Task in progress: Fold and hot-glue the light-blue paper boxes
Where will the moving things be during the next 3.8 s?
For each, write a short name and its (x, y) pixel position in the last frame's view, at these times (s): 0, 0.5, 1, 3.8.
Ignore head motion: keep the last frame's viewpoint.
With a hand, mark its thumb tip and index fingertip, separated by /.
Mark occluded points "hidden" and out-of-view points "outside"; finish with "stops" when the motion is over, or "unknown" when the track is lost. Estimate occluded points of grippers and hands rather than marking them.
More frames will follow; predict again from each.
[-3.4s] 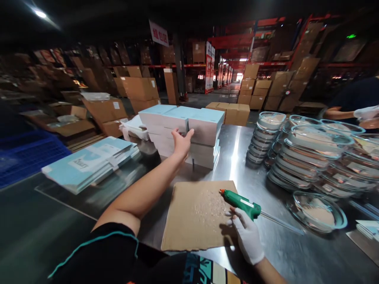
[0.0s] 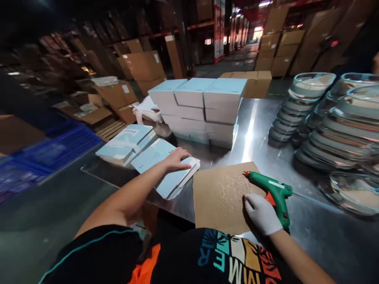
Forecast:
bundle of flat light-blue box blanks: (166, 166) (153, 165) (152, 171) (152, 171)
brown cardboard work mat: (225, 197) (225, 197) (228, 198) (309, 223)
left hand: (191, 165)/(190, 159) (180, 178)/(167, 177) (207, 225)/(206, 190) (234, 200)/(231, 168)
right hand: (246, 199)/(243, 203) (248, 202)/(248, 206) (251, 204)/(250, 207) (273, 226)/(250, 181)

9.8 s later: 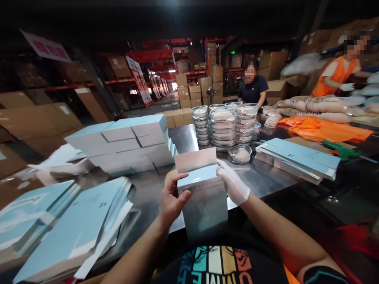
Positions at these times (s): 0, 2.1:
light-blue paper box: (203, 201) (185, 177)
glass food container: (239, 155) (233, 145)
left hand: (189, 190)/(185, 176) (173, 194)/(159, 179)
right hand: (214, 168)/(208, 161) (242, 148)/(240, 148)

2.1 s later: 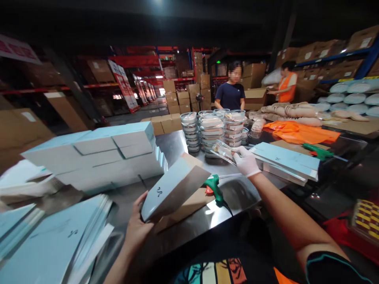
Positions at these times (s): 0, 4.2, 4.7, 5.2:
light-blue paper box: (175, 189) (179, 205) (186, 202) (183, 203)
left hand: (161, 211)/(146, 194) (167, 199)/(161, 192) (175, 206)/(173, 194) (173, 208)/(170, 204)
right hand: (232, 154)/(231, 155) (211, 172)/(211, 183) (196, 183)/(191, 180) (196, 200)/(195, 192)

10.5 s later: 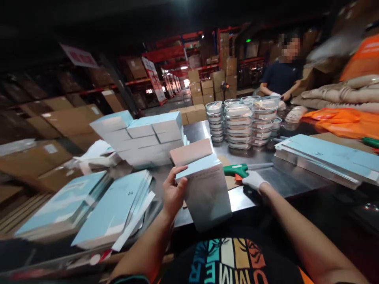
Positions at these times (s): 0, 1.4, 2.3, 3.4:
green hot glue gun: (237, 170) (240, 166) (226, 164) (226, 164)
light-blue paper box: (204, 189) (211, 193) (212, 193) (213, 189)
left hand: (185, 178)/(187, 170) (199, 177)/(196, 170) (199, 175)/(196, 169) (207, 187)/(209, 177)
right hand: (239, 182)/(238, 178) (234, 165)/(234, 173) (237, 161)/(236, 165) (231, 187)/(226, 171)

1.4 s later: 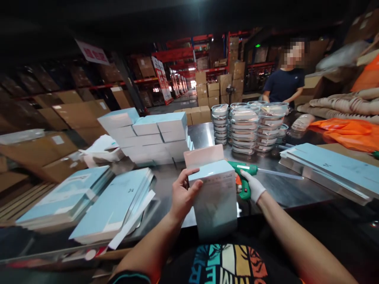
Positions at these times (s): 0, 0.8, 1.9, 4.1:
green hot glue gun: (244, 171) (229, 168) stops
left hand: (202, 179)/(199, 171) (202, 178)/(199, 170) (209, 191)/(212, 181) unknown
right hand: (237, 169)/(237, 177) (241, 165)/(239, 169) (234, 193)/(230, 175) (240, 119)/(242, 117)

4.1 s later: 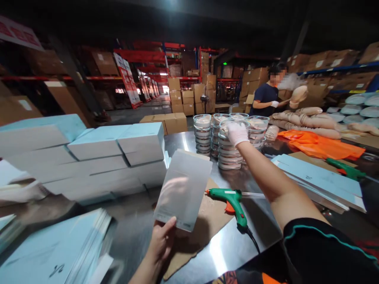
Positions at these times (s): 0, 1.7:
right hand: (226, 131)/(228, 128) (255, 225)/(245, 186)

